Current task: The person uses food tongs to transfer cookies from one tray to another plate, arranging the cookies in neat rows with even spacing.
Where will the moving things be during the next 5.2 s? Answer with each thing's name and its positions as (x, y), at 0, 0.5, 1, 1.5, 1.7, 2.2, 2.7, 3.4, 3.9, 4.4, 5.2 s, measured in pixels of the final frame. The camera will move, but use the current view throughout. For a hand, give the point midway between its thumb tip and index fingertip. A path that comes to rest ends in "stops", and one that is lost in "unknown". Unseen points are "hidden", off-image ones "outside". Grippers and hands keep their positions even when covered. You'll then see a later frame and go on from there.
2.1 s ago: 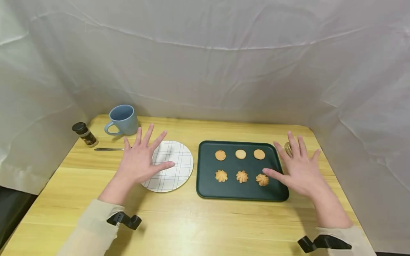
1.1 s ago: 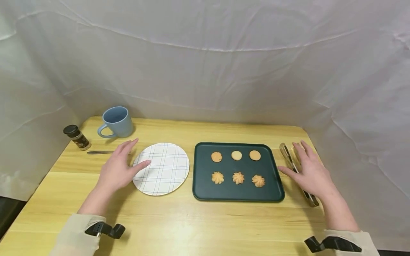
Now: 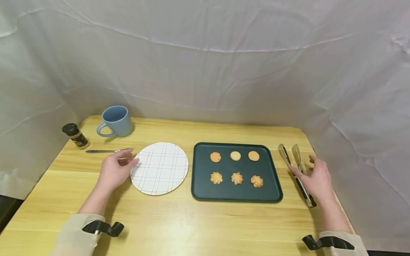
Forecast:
metal food tongs: (299, 175) (299, 175) (299, 172) (301, 166) (301, 164) (294, 163) (288, 162) (281, 163) (280, 164) (282, 164) (279, 161)
right hand: (301, 160) (296, 165) (295, 168) (298, 164) (299, 160) (287, 157) (282, 157) (276, 160) (275, 161) (276, 162) (273, 157)

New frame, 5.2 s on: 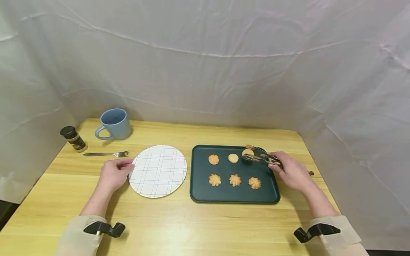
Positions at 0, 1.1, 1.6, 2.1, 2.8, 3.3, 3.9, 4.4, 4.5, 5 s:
metal food tongs: (276, 161) (246, 152) (232, 153) (217, 155) (205, 158) (201, 161) (209, 160) (227, 156) (233, 156) (251, 156)
round golden cookie: (248, 154) (217, 148) (203, 151) (189, 155) (179, 159) (176, 163) stops
right hand: (270, 159) (239, 153) (225, 154) (211, 157) (198, 160) (196, 161) (203, 160) (221, 157) (225, 156) (244, 156)

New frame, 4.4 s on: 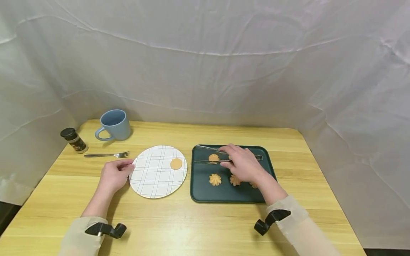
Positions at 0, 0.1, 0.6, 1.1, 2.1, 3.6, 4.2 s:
metal food tongs: (227, 156) (233, 155) (252, 156) (262, 159) (261, 158) (244, 153) (229, 152)
round pale cookie: (233, 157) (233, 157) (233, 157) (233, 157) (233, 156) (214, 152) (199, 153)
right hand: (221, 156) (225, 156) (244, 155) (255, 157) (255, 156) (237, 152) (222, 153)

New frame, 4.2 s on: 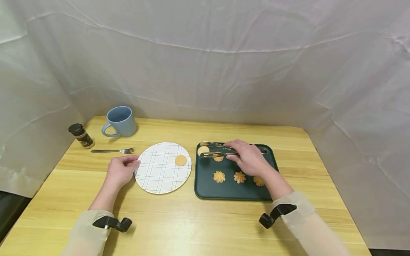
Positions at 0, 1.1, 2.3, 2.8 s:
metal food tongs: (233, 150) (202, 151) (192, 156) hidden
round pale cookie: (203, 151) (173, 155) (165, 159) (165, 161)
right hand: (226, 151) (196, 153) (185, 156) unknown

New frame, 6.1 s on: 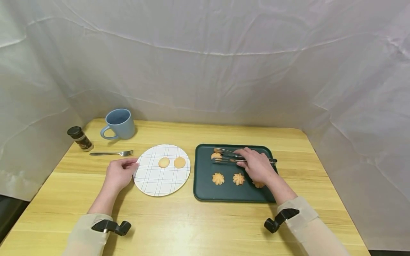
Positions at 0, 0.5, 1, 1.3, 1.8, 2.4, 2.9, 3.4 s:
metal food tongs: (244, 158) (242, 156) (234, 154) (227, 153) (211, 153) (194, 155) (182, 156) hidden
round orange-brown cookie: (217, 156) (214, 155) (205, 154) (198, 153) (182, 154) (165, 157) (155, 160) hidden
right hand: (236, 157) (235, 156) (226, 154) (219, 153) (204, 153) (187, 156) (177, 157) unknown

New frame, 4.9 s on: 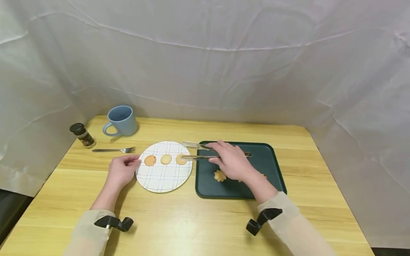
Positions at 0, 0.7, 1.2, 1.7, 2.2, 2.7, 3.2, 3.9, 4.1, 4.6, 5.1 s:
metal food tongs: (217, 152) (247, 168) (250, 171) (250, 171) (251, 170) (243, 167) (225, 166) (210, 166) (209, 167) (214, 167) (229, 168)
flower-shaped cookie: (220, 176) (220, 176) (220, 176) (219, 174) (220, 172) (209, 169) (194, 170) (180, 171) stops
right hand: (208, 153) (237, 168) (241, 173) (242, 172) (242, 171) (234, 168) (217, 167) (202, 166) (201, 167) (206, 168) (220, 168)

